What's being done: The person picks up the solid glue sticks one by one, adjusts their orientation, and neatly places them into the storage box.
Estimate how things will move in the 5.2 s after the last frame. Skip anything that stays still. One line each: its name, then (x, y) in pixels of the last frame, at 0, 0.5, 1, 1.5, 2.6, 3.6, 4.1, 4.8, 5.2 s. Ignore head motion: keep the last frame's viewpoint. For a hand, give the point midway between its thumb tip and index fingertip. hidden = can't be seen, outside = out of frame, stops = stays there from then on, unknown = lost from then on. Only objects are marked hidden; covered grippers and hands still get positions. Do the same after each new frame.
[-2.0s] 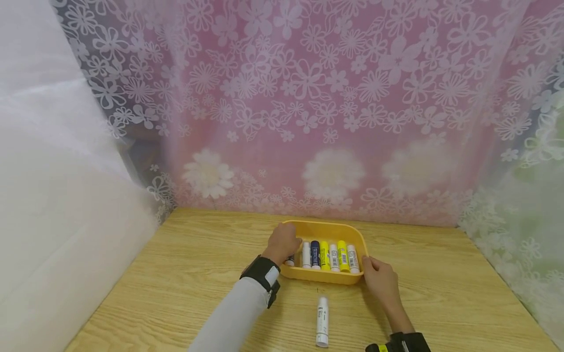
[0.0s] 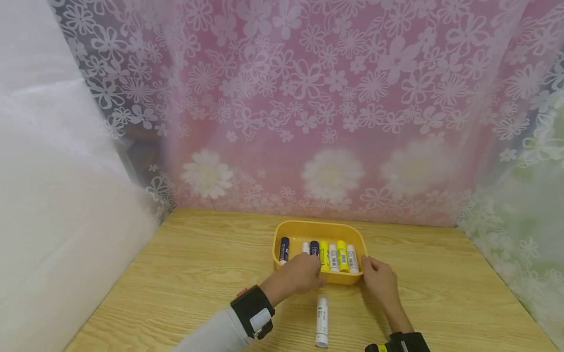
white glue stick: (322, 322) (322, 322) (322, 322) (320, 319) (311, 308) (312, 310) (313, 310) (316, 300) (319, 280)
left hand: (324, 283) (326, 306) (327, 313) (326, 312) (320, 302) (321, 303) (321, 304) (326, 296) (329, 277)

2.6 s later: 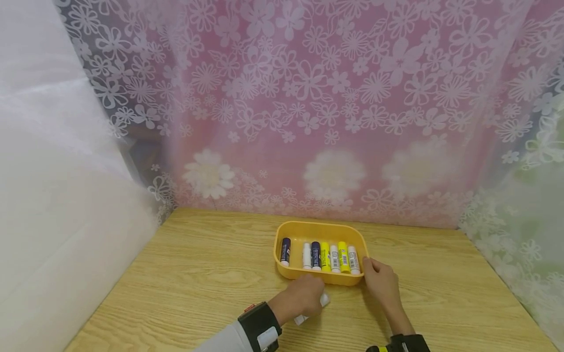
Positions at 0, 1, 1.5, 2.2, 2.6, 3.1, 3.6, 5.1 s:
white glue stick: (312, 309) (313, 311) (314, 311) (318, 301) (320, 281) (314, 242) (301, 224) (297, 254)
left hand: (322, 304) (322, 304) (323, 305) (327, 297) (330, 278) (324, 240) (310, 220) (302, 247)

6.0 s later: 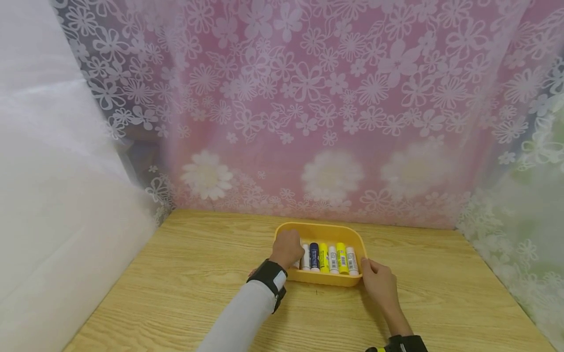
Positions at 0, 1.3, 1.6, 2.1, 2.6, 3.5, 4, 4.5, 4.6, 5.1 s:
left hand: (302, 250) (305, 251) (302, 243) (283, 224) (280, 245) (278, 249) stops

